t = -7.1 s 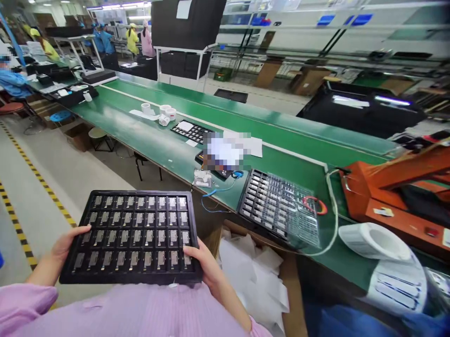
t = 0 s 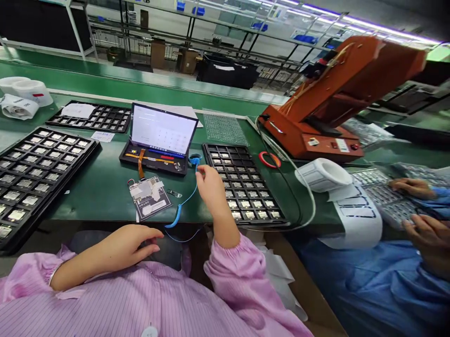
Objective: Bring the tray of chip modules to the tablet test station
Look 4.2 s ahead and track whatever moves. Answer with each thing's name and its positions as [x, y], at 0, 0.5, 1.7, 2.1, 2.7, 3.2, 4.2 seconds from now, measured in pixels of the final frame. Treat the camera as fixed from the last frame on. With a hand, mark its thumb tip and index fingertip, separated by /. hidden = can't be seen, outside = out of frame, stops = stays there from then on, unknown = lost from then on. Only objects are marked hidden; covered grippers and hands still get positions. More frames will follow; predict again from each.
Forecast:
blue anti-static wrist strap: [175, 219] [175, 219] [184, 239] [196, 278] [203, 272] [192, 257] [191, 252]
left hand: [156, 247]/[165, 239] [168, 203]/[176, 201] unknown
right hand: [199, 173]/[197, 170] [203, 170]/[202, 169] [194, 229]/[189, 205] [198, 217]/[230, 192] [218, 212]/[198, 211] [179, 207]/[174, 210] [174, 203]/[173, 207]

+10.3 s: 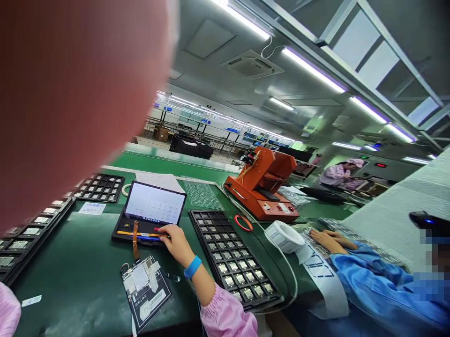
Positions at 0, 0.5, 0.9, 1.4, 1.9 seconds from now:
blue anti-static wrist strap: [193, 268] [192, 258] [191, 258] [192, 255] [190, 261]
right hand: [165, 236]/[161, 231] [172, 227]/[179, 213] [173, 225]/[182, 212] [165, 227]/[162, 215] [167, 230]/[163, 217]

